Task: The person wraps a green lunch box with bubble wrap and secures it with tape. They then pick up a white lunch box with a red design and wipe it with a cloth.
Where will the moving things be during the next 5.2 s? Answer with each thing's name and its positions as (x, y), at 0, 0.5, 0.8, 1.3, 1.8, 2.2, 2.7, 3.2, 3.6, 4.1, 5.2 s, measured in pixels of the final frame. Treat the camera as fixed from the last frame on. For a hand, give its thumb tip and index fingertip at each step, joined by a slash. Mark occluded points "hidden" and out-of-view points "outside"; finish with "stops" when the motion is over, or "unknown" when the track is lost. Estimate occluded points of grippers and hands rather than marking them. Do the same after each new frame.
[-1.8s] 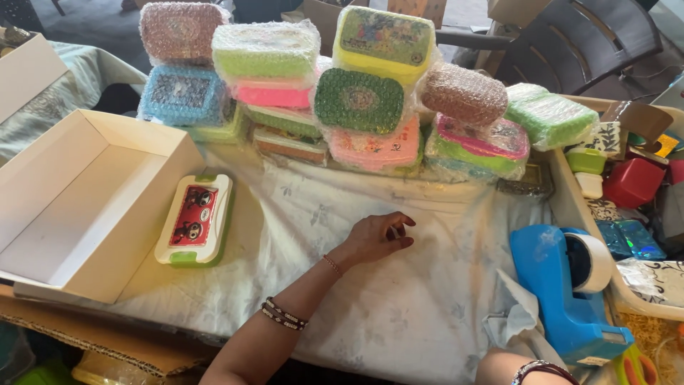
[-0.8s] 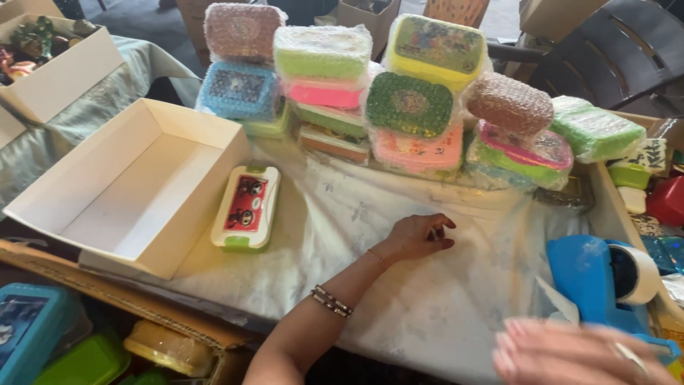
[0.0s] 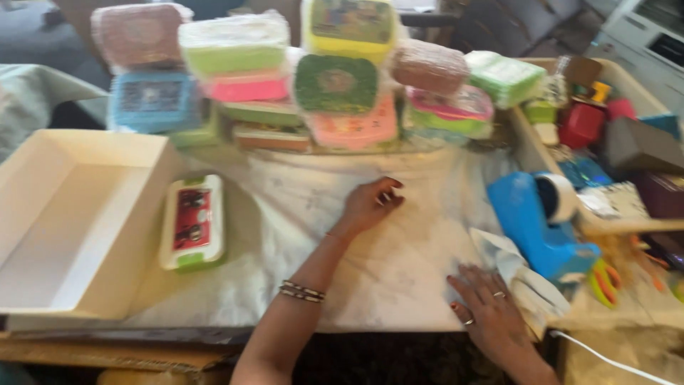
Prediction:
white and green lunch box with red cartoon design: (193, 221) (193, 221) (193, 221) (193, 221) (193, 221) (203, 195) (410, 206) (419, 201) (408, 199) (406, 193) (387, 184)
small white wiping cloth: (518, 273) (518, 273) (518, 273) (518, 273) (518, 273) (518, 273) (518, 273) (518, 273) (518, 273) (509, 259) (417, 185)
left hand: (402, 201)/(399, 188) (392, 189)/(389, 181) (398, 208)/(394, 192) (395, 215)/(394, 194) (402, 259)/(398, 227) (239, 213)/(193, 185) (377, 199)/(366, 155) (392, 180)/(393, 163) (379, 171)/(373, 159) (379, 167)/(372, 166) (380, 171)/(372, 156)
right hand: (454, 305)/(452, 277) (473, 355)/(476, 321) (463, 295)/(463, 270) (418, 212)/(423, 190) (427, 206)/(427, 197) (431, 205)/(431, 197) (465, 186)/(461, 178) (465, 186)/(458, 192) (470, 190)/(470, 186) (492, 228)/(503, 221) (413, 155)/(417, 148)

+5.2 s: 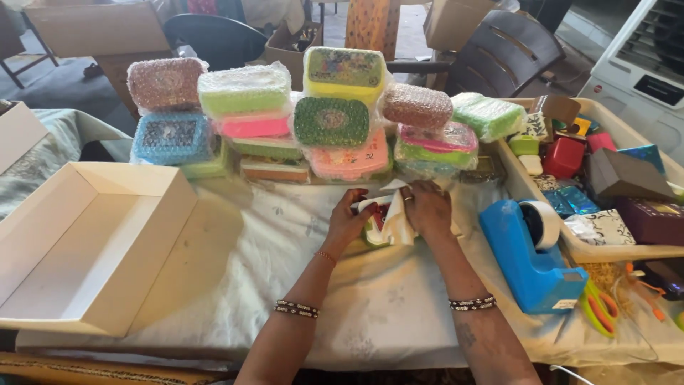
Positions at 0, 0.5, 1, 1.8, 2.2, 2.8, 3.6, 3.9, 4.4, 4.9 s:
white and green lunch box with red cartoon design: (378, 218) (383, 214) (415, 199) (396, 213) (418, 196) (404, 203) (399, 206) (410, 203) (386, 190) (409, 204)
small white wiping cloth: (399, 217) (407, 209) (427, 220) (423, 203) (380, 208) (427, 210) (409, 178) (438, 200) (424, 207) (436, 198)
left hand: (373, 206)/(366, 192) (372, 203)/(363, 189) (371, 203)/(365, 185) (382, 212)/(367, 186) (395, 220)/(368, 170) (397, 219)/(381, 180) (402, 229)/(385, 178) (402, 229)/(391, 192) (370, 191)/(358, 177) (395, 220)/(387, 197)
right hand: (405, 191)/(409, 184) (423, 189)/(421, 179) (371, 220)/(368, 188) (427, 185)/(428, 178) (377, 211)/(375, 192) (440, 176)/(434, 174) (416, 185)/(410, 180) (449, 175)/(441, 173) (437, 176)/(425, 176) (450, 173)/(439, 168)

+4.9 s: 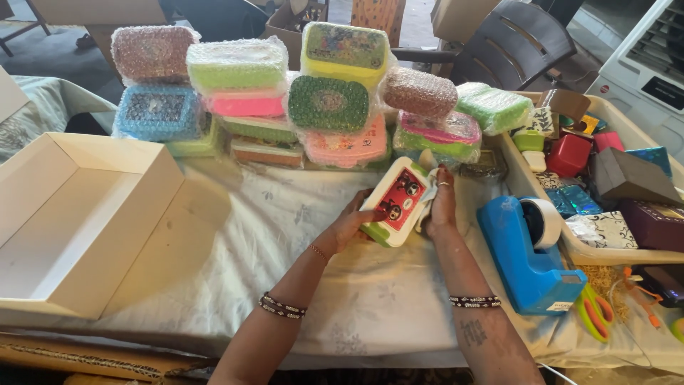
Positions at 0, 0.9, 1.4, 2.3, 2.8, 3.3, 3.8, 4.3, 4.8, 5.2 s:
white and green lunch box with red cartoon design: (400, 200) (370, 197) (353, 181) (407, 214) (401, 212) (391, 187) (383, 177) (376, 190) (393, 206) (404, 207)
small white wiping cloth: (427, 195) (402, 203) (397, 227) (380, 188) (433, 218) (413, 218) (402, 229) (423, 186) (386, 192) (374, 183)
left hand: (384, 216)/(377, 191) (367, 191)/(363, 178) (343, 179)/(324, 160) (387, 232)/(372, 201) (391, 229)/(377, 194) (370, 198)/(358, 179) (380, 204)/(371, 184) (350, 185)/(335, 165) (379, 222)/(373, 195) (382, 227)/(372, 205)
right hand: (444, 169)/(434, 164) (395, 186)/(388, 177) (388, 191)/(383, 185) (381, 201)/(382, 195) (446, 177)/(431, 182) (431, 174)/(410, 174) (400, 187)/(394, 185) (417, 177)/(417, 166) (383, 202)/(388, 179) (377, 200)/(375, 188)

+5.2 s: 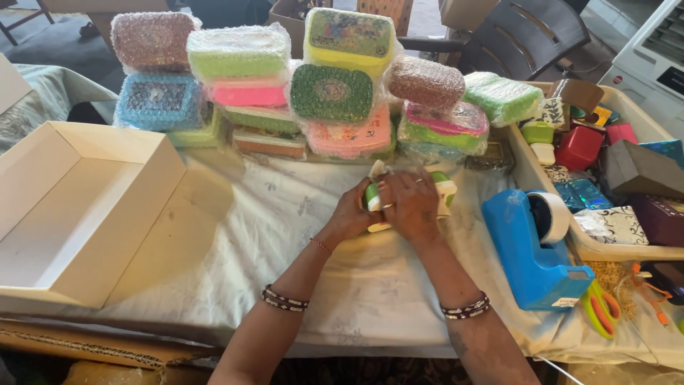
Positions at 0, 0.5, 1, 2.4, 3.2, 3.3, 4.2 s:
white and green lunch box with red cartoon design: (409, 197) (406, 201) (390, 175) (374, 177) (394, 190) (401, 190) (408, 194)
small white wiping cloth: (379, 171) (440, 180) (426, 201) (406, 172) (416, 163) (433, 160) (452, 165)
left hand: (386, 216)/(376, 194) (395, 216)/(384, 185) (375, 185)/(365, 167) (377, 196)/(352, 157) (393, 214)/(383, 179) (393, 216)/(384, 180) (399, 221)/(392, 196)
right hand: (382, 188)/(380, 176) (453, 166)/(445, 167) (448, 164)/(425, 172) (412, 201)/(403, 157) (420, 175)/(416, 161) (434, 169)/(431, 159) (449, 165)/(444, 158)

